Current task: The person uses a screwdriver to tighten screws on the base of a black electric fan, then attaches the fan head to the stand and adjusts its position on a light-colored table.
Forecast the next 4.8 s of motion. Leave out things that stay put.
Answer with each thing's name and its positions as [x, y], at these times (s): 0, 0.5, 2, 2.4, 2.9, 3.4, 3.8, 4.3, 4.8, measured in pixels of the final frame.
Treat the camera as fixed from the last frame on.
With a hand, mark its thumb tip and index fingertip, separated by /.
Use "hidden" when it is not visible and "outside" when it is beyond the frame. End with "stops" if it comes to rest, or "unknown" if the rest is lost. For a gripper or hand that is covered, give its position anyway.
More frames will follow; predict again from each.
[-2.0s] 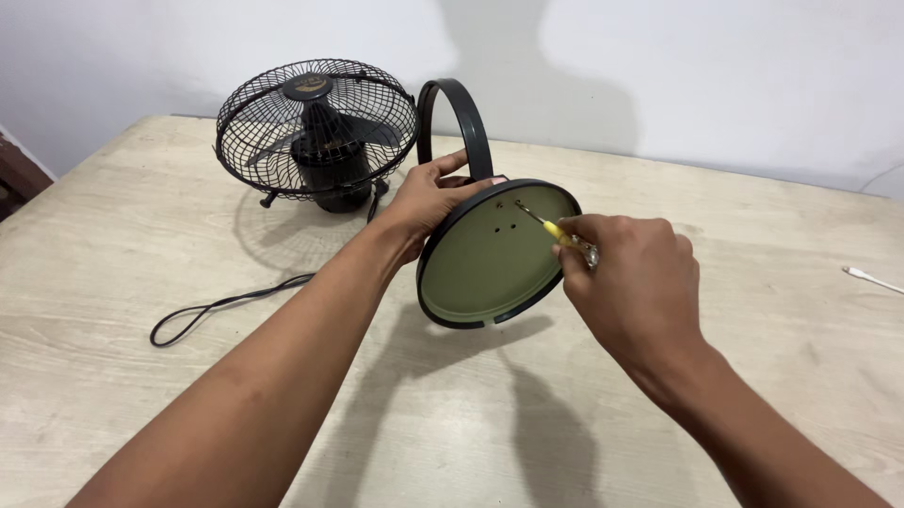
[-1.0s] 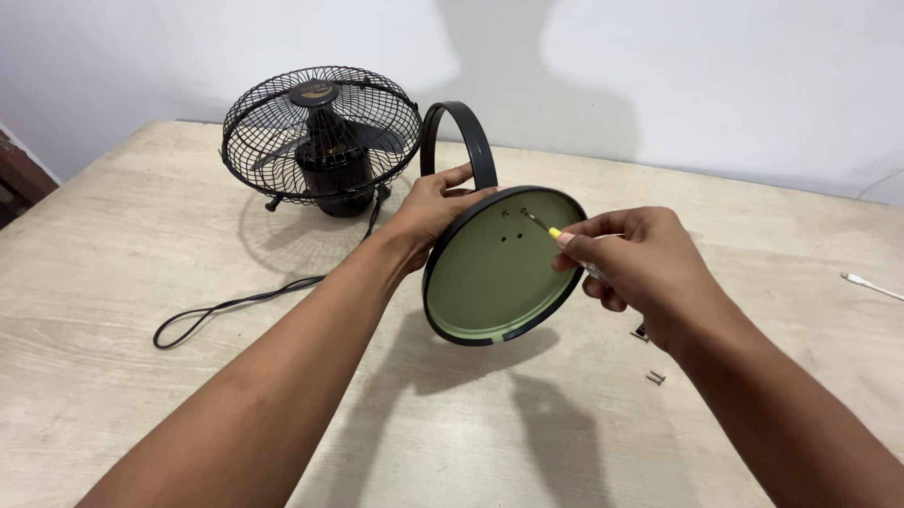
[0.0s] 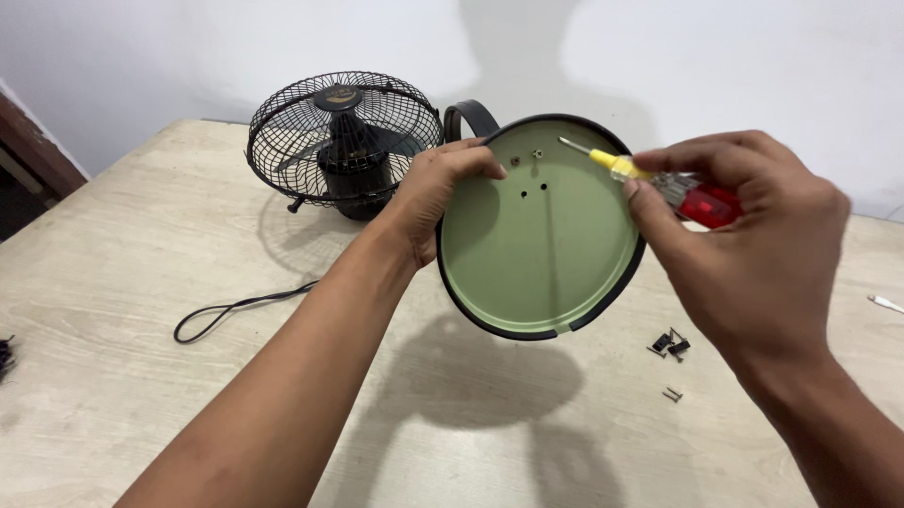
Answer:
round green fan base with black curved stand: [541, 227] [551, 221] [555, 233] [552, 228] [547, 225] [552, 225] [553, 221] [545, 208] [543, 229]
red and yellow screwdriver: [653, 181] [679, 112] [639, 97] [639, 105] [628, 97] [626, 106] [626, 107] [621, 133] [611, 201]
small metal screw: [537, 154] [540, 144] [575, 131] [574, 129] [564, 122] [559, 122] [551, 119] [530, 120] [553, 155]
left hand: [497, 167]/[497, 169] [500, 157]/[489, 162] [511, 171]/[525, 163] [505, 164]/[505, 159] [501, 162]/[506, 157] [508, 160]/[517, 150] [507, 152]/[509, 147] [493, 147]/[491, 146] [514, 167]/[532, 151]
right hand: [639, 189]/[652, 168] [667, 132]/[762, 76] [637, 77]/outside [643, 92]/[686, 59] [640, 87]/[692, 37] [640, 112]/[698, 44] [675, 117]/[688, 61] [639, 124]/[696, 141] [611, 234]/[597, 172]

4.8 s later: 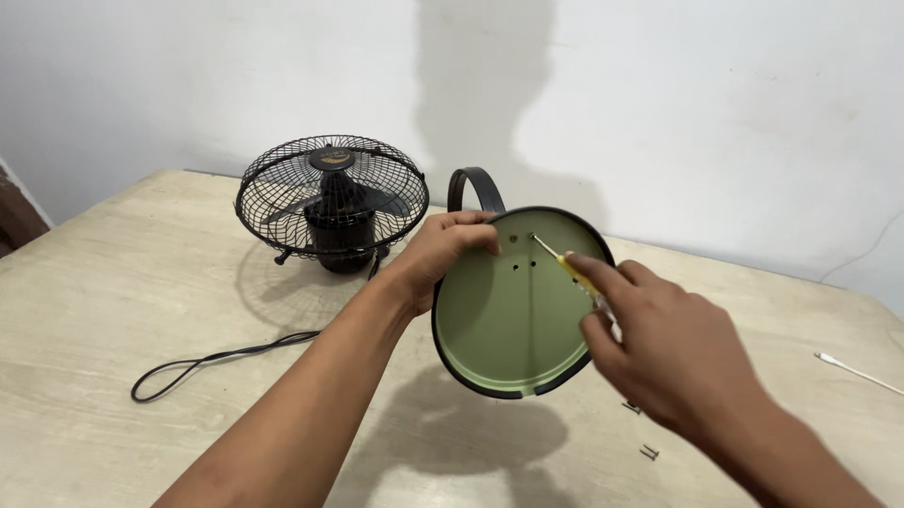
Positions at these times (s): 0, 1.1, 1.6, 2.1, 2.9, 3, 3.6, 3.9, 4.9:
round green fan base with black curved stand: [523, 299] [516, 325] [511, 329] [509, 329] [511, 325] [512, 326] [512, 330] stops
red and yellow screwdriver: [583, 278] [588, 326] [582, 316] [578, 319] [571, 312] [576, 329] [577, 345] [579, 349] [587, 343]
small metal screw: [531, 236] [535, 274] [534, 279] [531, 280] [530, 275] [532, 278] [531, 284] [534, 286] [539, 290]
left hand: [496, 243]/[511, 228] [499, 279]/[516, 263] [498, 285]/[516, 268] [494, 286]/[513, 271] [497, 282]/[515, 265] [496, 286]/[515, 268] [499, 292]/[517, 272] [499, 294]/[519, 273] [508, 299]/[525, 279]
right hand: [585, 309]/[570, 251] [581, 298]/[560, 296] [561, 317]/[561, 292] [564, 315]/[569, 306] [566, 318]/[566, 300] [577, 312]/[570, 312] [571, 312]/[559, 324] [550, 331]/[560, 323] [574, 313]/[570, 330]

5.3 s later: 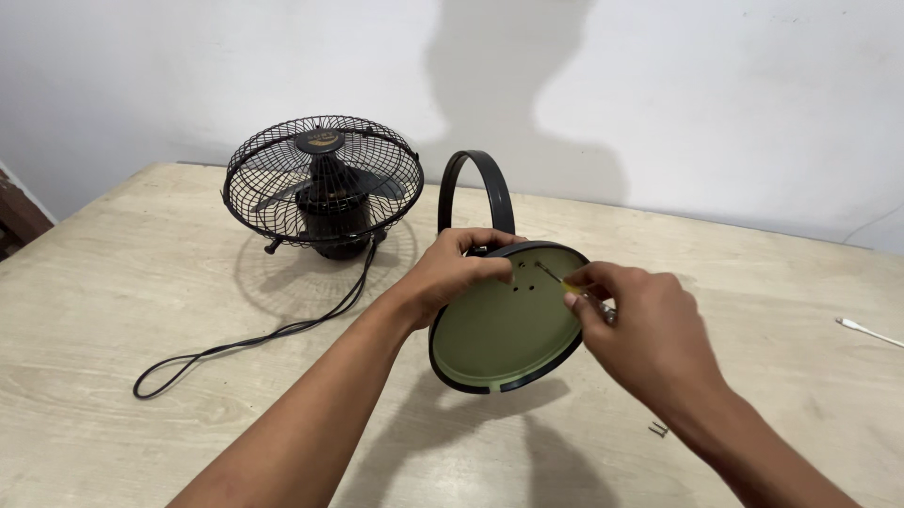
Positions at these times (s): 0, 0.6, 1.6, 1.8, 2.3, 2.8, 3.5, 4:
round green fan base with black curved stand: [510, 312] [513, 317] [522, 284] [523, 276] [530, 253] [530, 257] [527, 272] [550, 280]
red and yellow screwdriver: [585, 295] [603, 323] [689, 421] [690, 418] [730, 222] [586, 222] [576, 227] [578, 252]
small metal screw: [660, 426] [660, 426] [660, 426] [665, 436] [673, 224] [528, 232] [530, 249] hidden
small metal screw: [538, 264] [545, 272] [537, 213] [533, 203] [528, 174] [534, 177] [545, 198] hidden
left hand: [508, 276]/[523, 254] [510, 290]/[530, 260] [496, 214]/[509, 204] [489, 198]/[503, 213] [476, 165]/[498, 183] [480, 168]/[507, 190] [499, 194]/[512, 207] [523, 214]/[536, 213]
right hand: [569, 299]/[575, 286] [586, 295]/[579, 309] [669, 435]/[675, 430] [667, 430]/[676, 433] [669, 223]/[675, 216] [535, 220]/[537, 221] [532, 232]/[544, 235] [550, 233]/[562, 248]

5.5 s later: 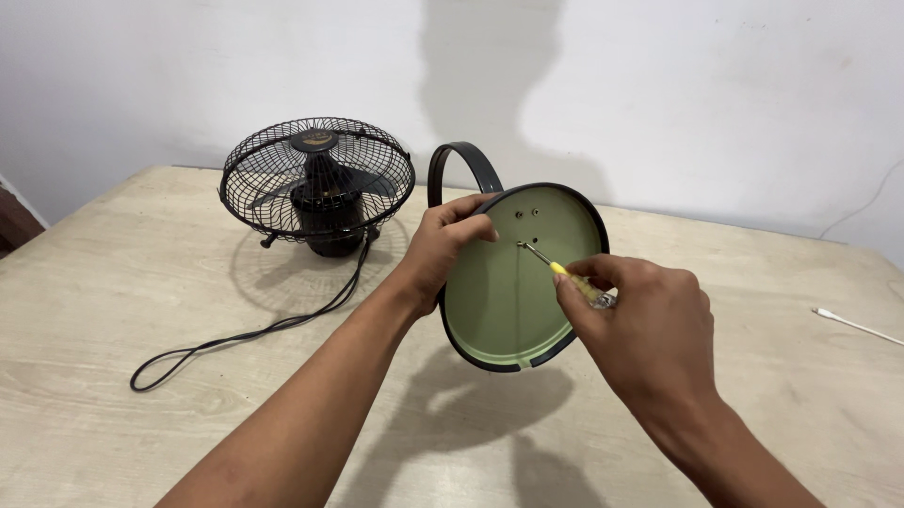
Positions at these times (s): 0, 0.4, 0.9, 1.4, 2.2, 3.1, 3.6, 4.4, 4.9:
round green fan base with black curved stand: [524, 274] [519, 286] [515, 293] [512, 296] [506, 304] [502, 303] [497, 303] stops
red and yellow screwdriver: [578, 284] [575, 287] [569, 301] [572, 306] [572, 309] [582, 325] [560, 314] [556, 318] [550, 318]
small metal screw: [520, 244] [518, 258] [519, 268] [516, 271] [511, 280] [508, 280] [503, 281] stops
small metal screw: [534, 212] [537, 228] [539, 241] [536, 243] [533, 254] [530, 255] stops
left hand: [489, 231]/[510, 206] [493, 246]/[514, 220] [498, 254]/[518, 230] [494, 259]/[514, 234] [492, 270]/[519, 243] [489, 268]/[515, 242] stops
right hand: [562, 280]/[578, 271] [571, 300]/[572, 278] [554, 309]/[560, 285] [566, 324]/[566, 296] [564, 318]/[568, 307] [557, 301]/[558, 322] [545, 324]/[554, 311] [541, 335]/[547, 313] [518, 321]/[516, 298]

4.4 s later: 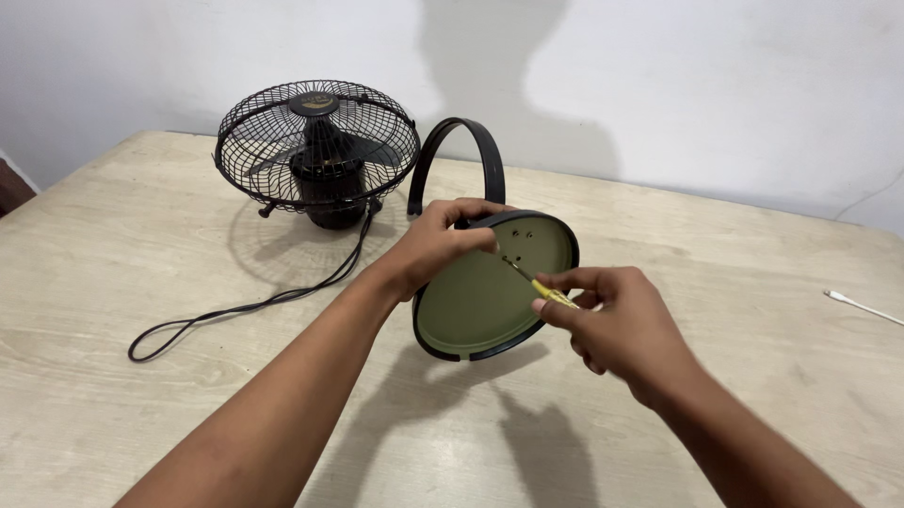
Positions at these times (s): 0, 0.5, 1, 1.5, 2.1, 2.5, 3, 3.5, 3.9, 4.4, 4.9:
round green fan base with black curved stand: [496, 281] [498, 281] [509, 271] [501, 274] [500, 270] [499, 273] [500, 269] [498, 266] [498, 274] [513, 251] [527, 191]
red and yellow screwdriver: [561, 299] [556, 300] [572, 297] [567, 277] [565, 283] [562, 278] [565, 275] [577, 291] [559, 283] [581, 258] [696, 136]
small metal screw: [504, 258] [507, 257] [511, 245] [508, 249] [506, 244] [505, 247] [506, 242] [505, 240] [504, 249] [514, 217] [501, 150]
small metal screw: [528, 234] [530, 233] [530, 216] [529, 221] [526, 216] [527, 220] [527, 213] [527, 213] [525, 220] [530, 184] [509, 108]
left hand: [489, 246]/[512, 222] [493, 244]/[518, 220] [480, 254]/[507, 201] [478, 241]/[506, 210] [474, 237]/[502, 205] [476, 239]/[504, 211] [475, 235]/[504, 202] [472, 232]/[502, 201] [468, 242]/[500, 211] [485, 194]/[503, 178] [447, 90]/[482, 109]
right hand: [545, 316]/[552, 295] [523, 302]/[521, 278] [545, 293]/[543, 273] [551, 284]/[567, 275] [537, 295]/[561, 272] [554, 288]/[563, 276] [550, 297]/[554, 267] [554, 269]/[550, 275] [542, 298]/[540, 268] [576, 260]/[573, 258] [696, 115]/[783, 70]

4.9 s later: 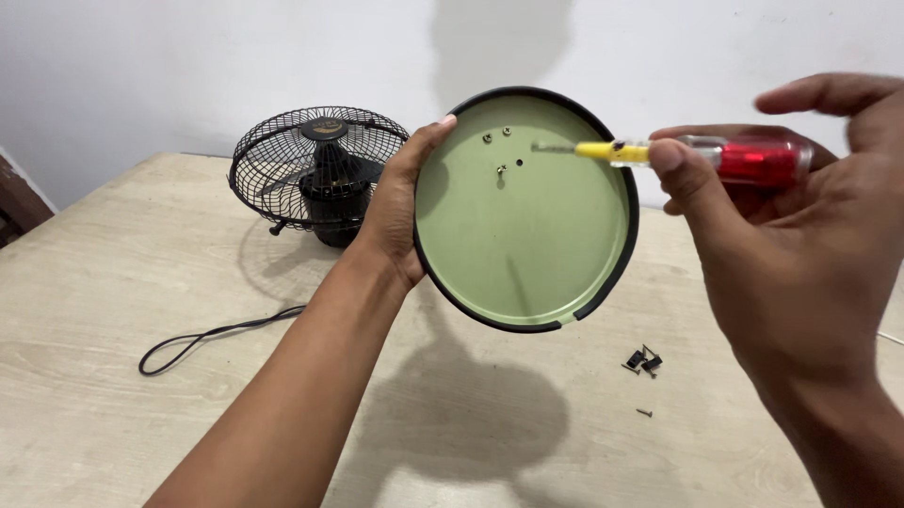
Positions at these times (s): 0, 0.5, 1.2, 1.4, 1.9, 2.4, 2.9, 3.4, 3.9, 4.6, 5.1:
round green fan base with black curved stand: [525, 209] [538, 203] [533, 218] [531, 221] [536, 228] [529, 238] [521, 258] [522, 263] [517, 273] stops
red and yellow screwdriver: [675, 155] [646, 140] [608, 142] [611, 148] [596, 154] [597, 179] [582, 251] [578, 272] [583, 283] [587, 299] [576, 276]
small metal screw: [500, 171] [517, 162] [513, 178] [511, 182] [519, 189] [516, 202] [521, 226] [520, 231] [520, 247] [519, 246] [516, 241]
small metal screw: [507, 133] [526, 118] [522, 137] [521, 142] [529, 151] [526, 166] [537, 194] [535, 197] [542, 217] stops
left hand: [449, 117]/[482, 133] [462, 109]/[496, 129] [467, 127]/[499, 145] [467, 135]/[498, 153] [478, 138]/[506, 163] [479, 156]/[504, 176] [499, 181]/[503, 209] [495, 189]/[498, 216] [504, 210]/[517, 212] [507, 211]/[518, 213] [502, 202]/[514, 211]
right hand: [673, 137]/[750, 96] [637, 132]/[709, 112] [629, 120]/[635, 89] [605, 129]/[636, 101] [610, 141]/[626, 101] [599, 158]/[615, 151] [570, 250]/[590, 256] [559, 289]/[576, 270] [577, 264]/[578, 298] [566, 262]/[561, 302] [560, 284]/[569, 263]

